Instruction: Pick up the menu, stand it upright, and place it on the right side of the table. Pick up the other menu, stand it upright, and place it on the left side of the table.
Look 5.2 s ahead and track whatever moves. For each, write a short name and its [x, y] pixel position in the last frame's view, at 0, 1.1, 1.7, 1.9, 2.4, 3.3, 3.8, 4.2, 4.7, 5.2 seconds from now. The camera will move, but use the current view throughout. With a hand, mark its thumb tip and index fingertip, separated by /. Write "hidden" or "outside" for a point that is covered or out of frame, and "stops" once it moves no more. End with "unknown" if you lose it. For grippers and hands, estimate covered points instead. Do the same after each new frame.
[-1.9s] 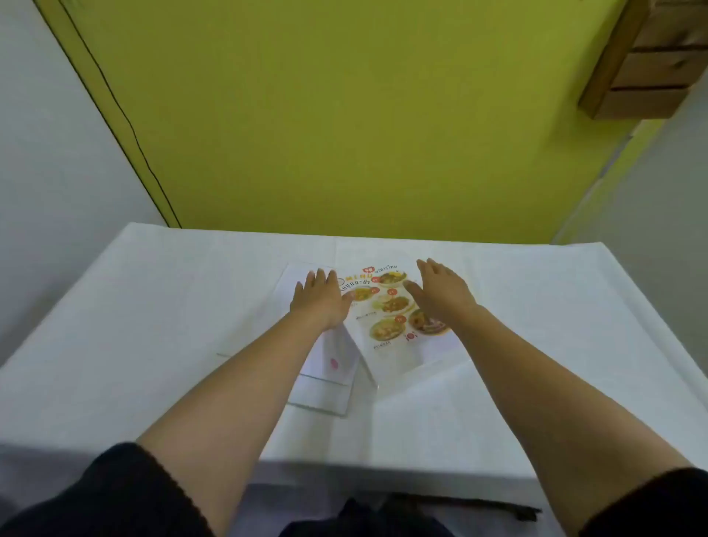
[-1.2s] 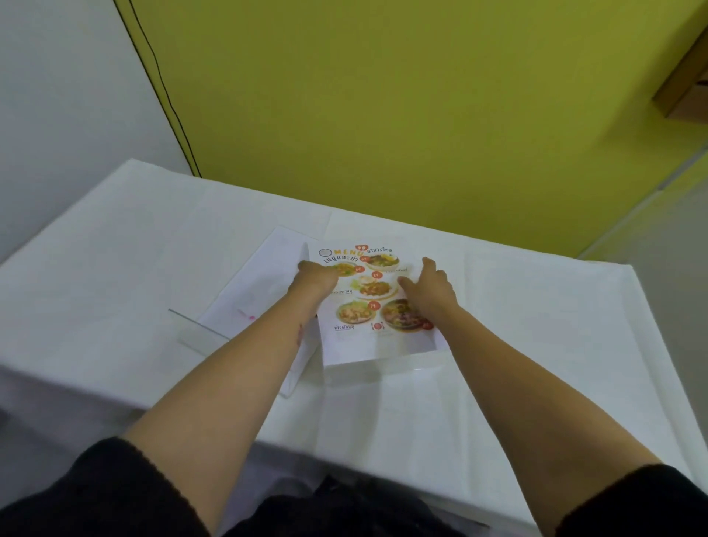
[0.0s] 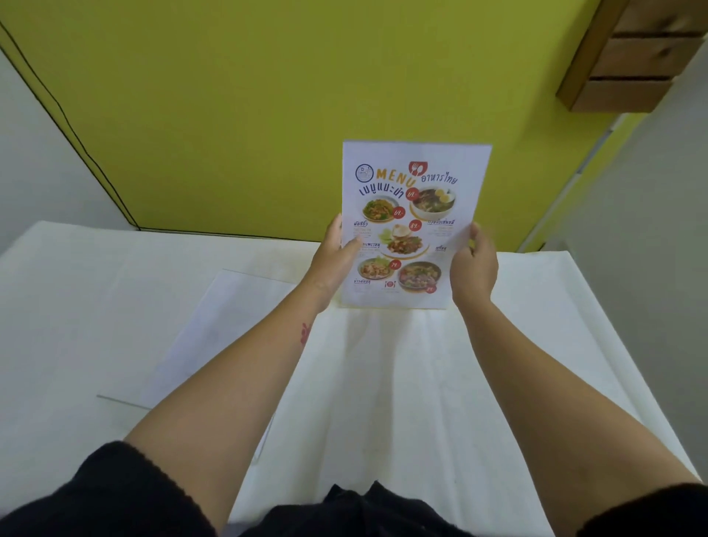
Chinese food menu in acrylic stand: [221, 349] [221, 349] [221, 349] [221, 349] [221, 349] [218, 340] [191, 322] [197, 303] [216, 247] [189, 266]
left hand: [364, 236]/[350, 215] [371, 240]/[348, 215] [325, 280]/[314, 257] [283, 312]/[274, 288] [217, 369]/[209, 336] [206, 401]/[185, 348] [252, 347]/[218, 290] [209, 315]/[225, 256] [170, 239]/[169, 217] [98, 261]/[101, 235]
right hand: [470, 252]/[475, 223] [455, 245]/[474, 217] [417, 276]/[443, 250] [374, 301]/[394, 275] [280, 353]/[310, 324] [277, 286]/[279, 298] [258, 264]/[257, 272] [243, 246]/[254, 243] [212, 235]/[244, 201] [211, 286]/[245, 233]

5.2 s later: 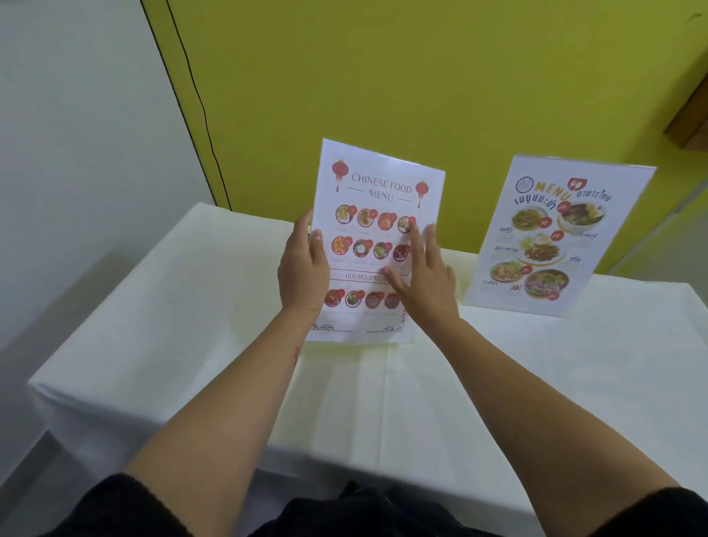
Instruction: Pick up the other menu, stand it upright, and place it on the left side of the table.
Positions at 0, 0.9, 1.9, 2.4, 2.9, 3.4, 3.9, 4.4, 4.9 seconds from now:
Chinese food menu in acrylic stand: [371, 246] [376, 226] [391, 213] [394, 215] [394, 216] [384, 217] [290, 199] [219, 170] [222, 171]
left hand: [313, 231]/[310, 211] [332, 219]/[321, 199] [358, 220]/[349, 202] [361, 225]/[348, 204] [353, 239]/[349, 233] [332, 222]/[342, 230] [223, 201]/[249, 213] [150, 168]/[179, 176] [164, 174]/[187, 179]
right hand: [383, 266]/[414, 224] [419, 247]/[444, 212] [430, 249]/[451, 206] [424, 259]/[439, 228] [430, 269]/[442, 244] [419, 272]/[429, 246] [321, 251]/[335, 228] [253, 227]/[263, 199] [251, 221]/[266, 197]

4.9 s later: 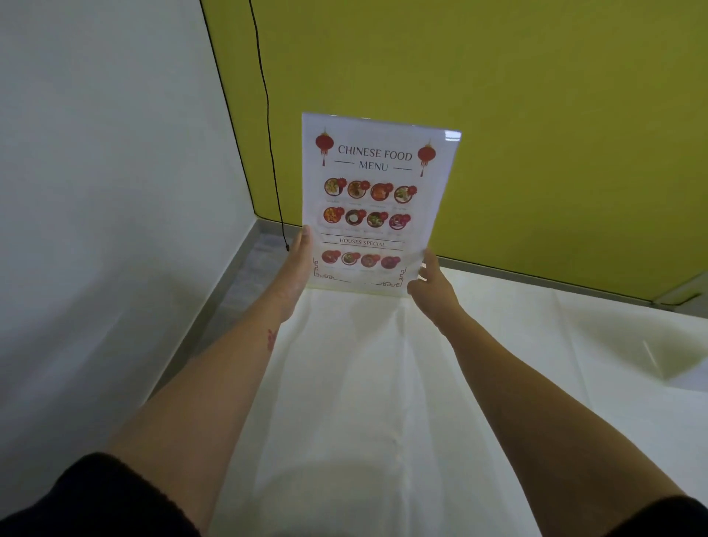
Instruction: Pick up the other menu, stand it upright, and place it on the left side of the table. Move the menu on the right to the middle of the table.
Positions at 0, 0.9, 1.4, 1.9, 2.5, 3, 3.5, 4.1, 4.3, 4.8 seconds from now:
Thai food menu in acrylic stand: [695, 374] [695, 374] [695, 374] [695, 374] [695, 374] [695, 374] outside outside outside outside
left hand: [307, 224]/[320, 223] [318, 235]/[315, 227] [361, 294]/[340, 273] [575, 400]/[535, 356] [707, 453]/[656, 399] outside/[672, 349] outside outside outside outside
right hand: [412, 283]/[420, 245] [407, 280]/[432, 249] [459, 319]/[473, 292] [660, 431]/[666, 395] outside outside outside outside outside outside

